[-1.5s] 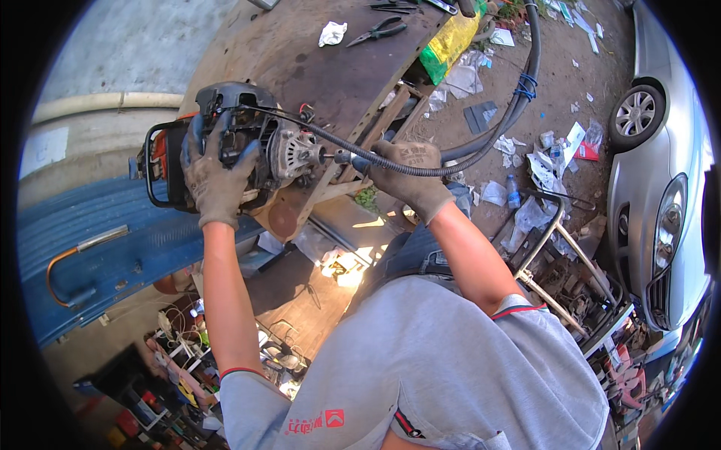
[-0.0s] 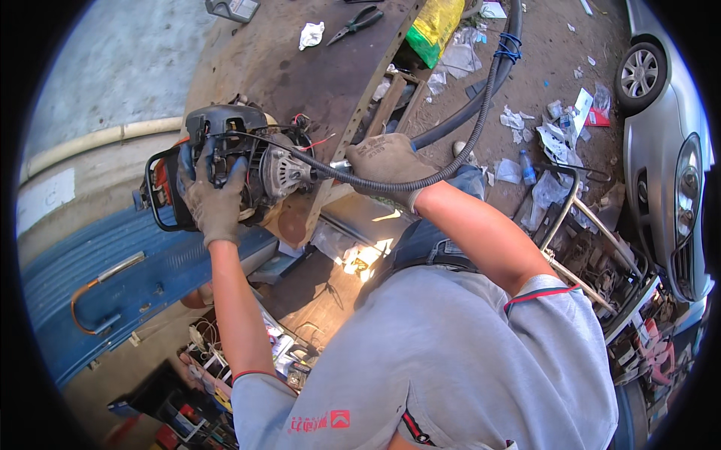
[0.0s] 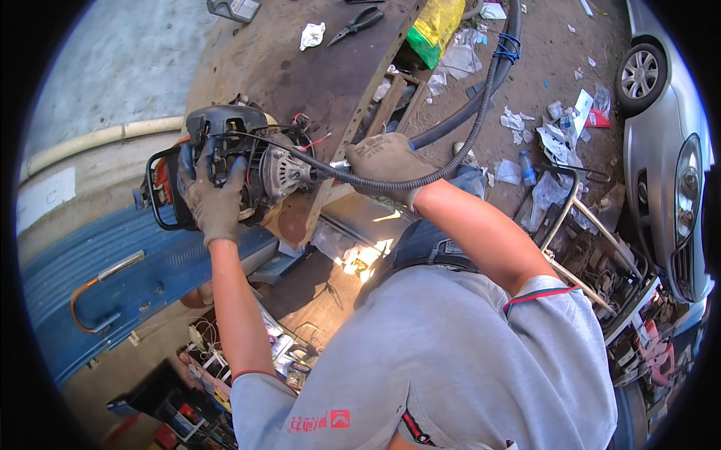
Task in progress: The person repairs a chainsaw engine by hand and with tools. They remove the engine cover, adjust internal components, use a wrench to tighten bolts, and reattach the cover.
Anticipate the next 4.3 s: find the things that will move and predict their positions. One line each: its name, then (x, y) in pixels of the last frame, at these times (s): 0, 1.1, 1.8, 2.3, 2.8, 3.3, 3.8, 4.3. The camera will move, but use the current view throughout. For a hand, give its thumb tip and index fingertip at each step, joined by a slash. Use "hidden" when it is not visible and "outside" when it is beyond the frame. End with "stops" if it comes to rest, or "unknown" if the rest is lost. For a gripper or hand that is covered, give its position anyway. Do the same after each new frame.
small two-stroke engine with black frame: (234, 163) (230, 166) (215, 167) (222, 169) (227, 166) (218, 171) (207, 181) (204, 172)
black flexible drive shaft hose: (479, 103) (477, 84) (476, 81) (477, 77) (478, 75) stops
left hand: (237, 163)/(208, 142) (231, 165)/(202, 146) (289, 156)/(279, 137) (240, 174)/(219, 143) (247, 154)/(213, 141) (247, 162)/(209, 138) (245, 185)/(196, 170) (295, 194)/(244, 177)
right hand: (357, 173)/(363, 162) (345, 161)/(333, 139) (340, 158)/(337, 147) (335, 155)/(336, 143) (338, 154)/(338, 143) (352, 217)/(335, 185) (393, 218)/(376, 197) outside

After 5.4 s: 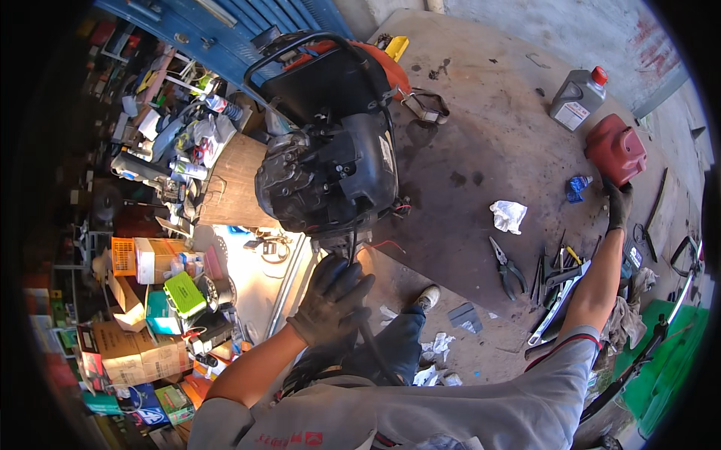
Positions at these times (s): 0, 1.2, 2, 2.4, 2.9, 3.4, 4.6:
small two-stroke engine with black frame: (329, 163) (341, 143) (354, 141) (344, 146) (339, 129) stops
red plastic engine cover: (615, 148) (615, 196) (615, 196) (621, 196) (510, 122) (244, 177) (295, 167)
left hand: (367, 313)/(372, 281) (349, 218)/(345, 158) (347, 221)/(341, 162) (346, 230)/(330, 161) (241, 214)/(222, 100) (233, 227)/(248, 124) (266, 208)/(244, 119)
right hand: (608, 179)/(615, 177) (378, 238)/(382, 216) (583, 212)/(589, 219) (609, 190)/(619, 198) (589, 223)/(599, 155) (303, 192)/(330, 146) (357, 233)/(369, 225)

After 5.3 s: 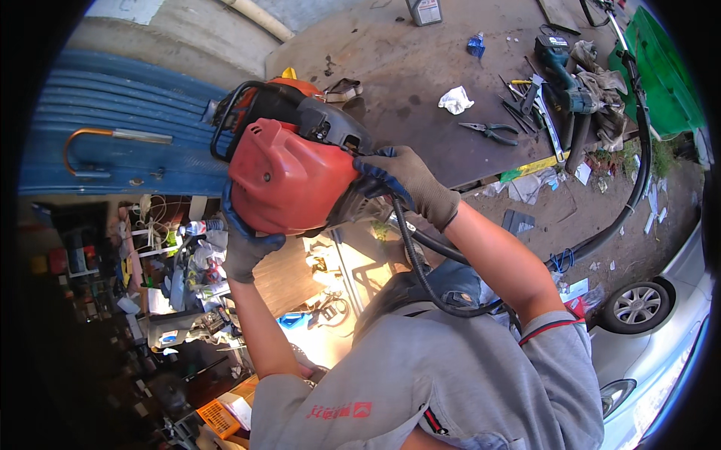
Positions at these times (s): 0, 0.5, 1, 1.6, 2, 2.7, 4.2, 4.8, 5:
red plastic engine cover: (288, 178) (298, 180) (303, 182) (306, 186) (300, 170) (306, 176) (297, 172) (319, 175) (319, 174)
left hand: (284, 239)/(234, 181) (285, 221)/(252, 179) (281, 209)/(256, 185) (261, 215)/(270, 180) (263, 205)/(292, 170) (289, 215)/(304, 183) (315, 224)/(294, 137) (323, 200)/(291, 127) (318, 192)/(287, 124)
right hand: (357, 161)/(357, 170) (356, 172)/(370, 174) (369, 182)/(375, 168) (350, 187)/(369, 124) (291, 220)/(338, 138) (303, 239)/(318, 127) (349, 235)/(364, 186) (379, 237)/(387, 206) (370, 234)/(380, 208)

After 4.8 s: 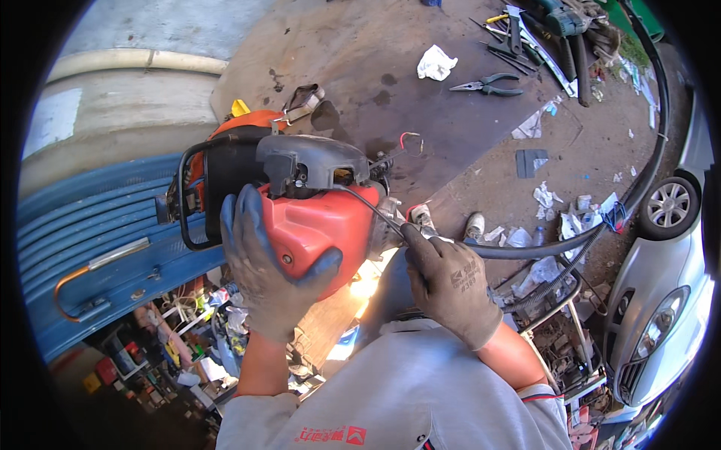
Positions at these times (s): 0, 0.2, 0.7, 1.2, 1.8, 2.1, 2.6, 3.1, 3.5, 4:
teal cordless impact driver: (563, 17) (563, 17) (563, 17) outside outside outside outside outside outside outside
metal driver bit: hidden hidden hidden hidden hidden (437, 2) (433, 21) (456, 40) (474, 56) (474, 56)
left hand: (335, 253)/(255, 191) (325, 245)/(249, 187) (329, 239)/(258, 193) (321, 249)/(245, 211) (318, 244)/(245, 207) unknown
right hand: (415, 266)/(411, 227) (403, 265)/(403, 232) (559, 171)/(564, 139) (538, 7)/(551, 26) outside (491, 22)/outside (497, 10)/outside (503, 6)/outside outside outside

